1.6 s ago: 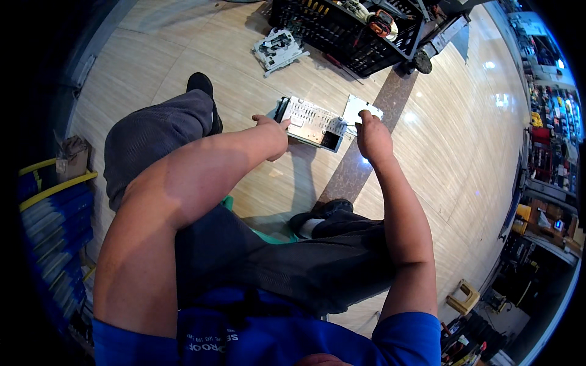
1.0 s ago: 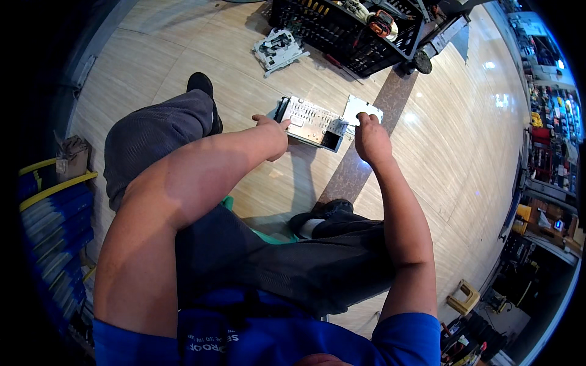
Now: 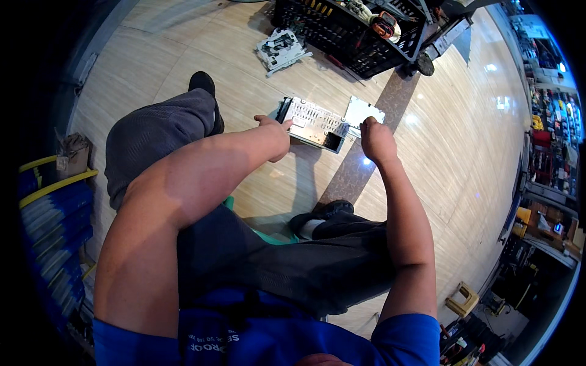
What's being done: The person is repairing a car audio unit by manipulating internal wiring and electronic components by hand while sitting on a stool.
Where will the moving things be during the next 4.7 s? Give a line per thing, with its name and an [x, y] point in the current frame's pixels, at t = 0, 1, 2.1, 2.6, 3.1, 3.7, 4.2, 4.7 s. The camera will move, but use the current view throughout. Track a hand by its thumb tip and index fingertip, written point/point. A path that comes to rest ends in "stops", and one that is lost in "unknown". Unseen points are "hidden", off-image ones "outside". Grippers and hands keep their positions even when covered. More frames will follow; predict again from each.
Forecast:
L-shaped metal hex key: [355, 127] [354, 128] [350, 129] [346, 122] [375, 103] [385, 103] [384, 102] [360, 123]
left hand: [262, 156]/[273, 145] [263, 156]/[275, 143] [291, 134]/[300, 125] [332, 119]/[335, 114] [346, 113]/[341, 113] [366, 109]/[361, 119] [365, 108]/[359, 122] [283, 147]/[288, 141]
right hand: [363, 125]/[368, 128] [361, 132]/[365, 133] [358, 132]/[361, 134] [355, 129]/[357, 129] [368, 119]/[370, 117] [372, 117]/[370, 113] [368, 117]/[368, 120] [356, 133]/[359, 133]

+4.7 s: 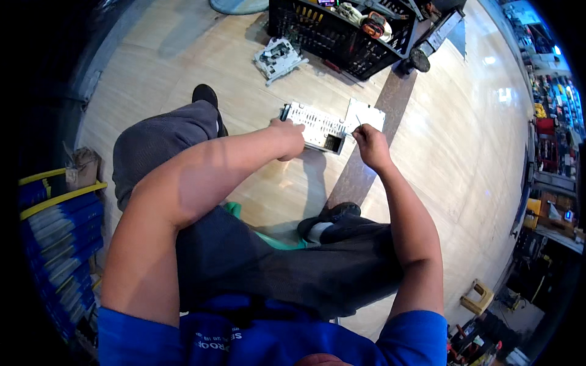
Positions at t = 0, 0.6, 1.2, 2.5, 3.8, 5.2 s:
L-shaped metal hex key: [358, 122] [351, 135] [342, 135] [349, 138] [350, 138] [343, 137]
left hand: [283, 150]/[289, 145] [268, 159]/[281, 150] stops
right hand: [355, 132]/[358, 132] [349, 144]/[353, 144] [345, 140]/[351, 141] [344, 140]/[345, 147] [344, 141]/[344, 150] [346, 142]/[349, 141]

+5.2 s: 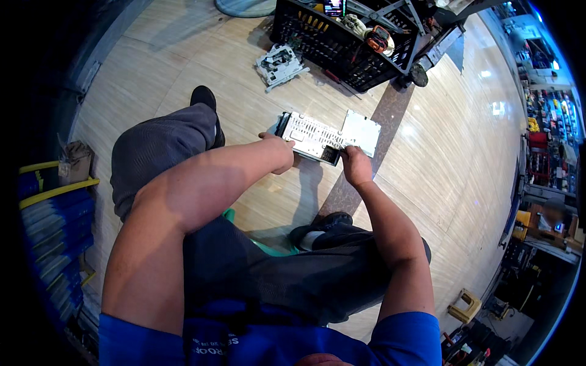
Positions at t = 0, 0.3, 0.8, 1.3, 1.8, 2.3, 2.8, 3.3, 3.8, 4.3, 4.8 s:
right hand: [343, 154]/[346, 153] [344, 154]/[346, 155] [343, 156]/[346, 155] [342, 154]/[346, 155] [342, 153]/[347, 155] [341, 152]/[346, 155] [341, 153]/[342, 160] [341, 153]/[340, 165] [343, 152]/[341, 163] [343, 154]/[344, 156] [342, 154]/[345, 157]

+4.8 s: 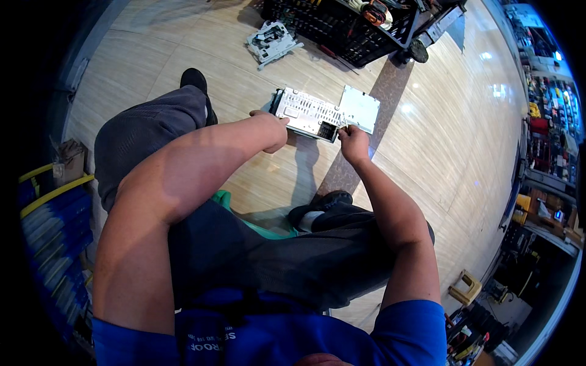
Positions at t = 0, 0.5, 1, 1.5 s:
L-shaped metal hex key: [343, 125] [344, 124] [331, 122] [331, 121]
left hand: [266, 149]/[271, 139] [264, 149]/[272, 136] [261, 147]/[281, 130] [262, 150]/[282, 131]

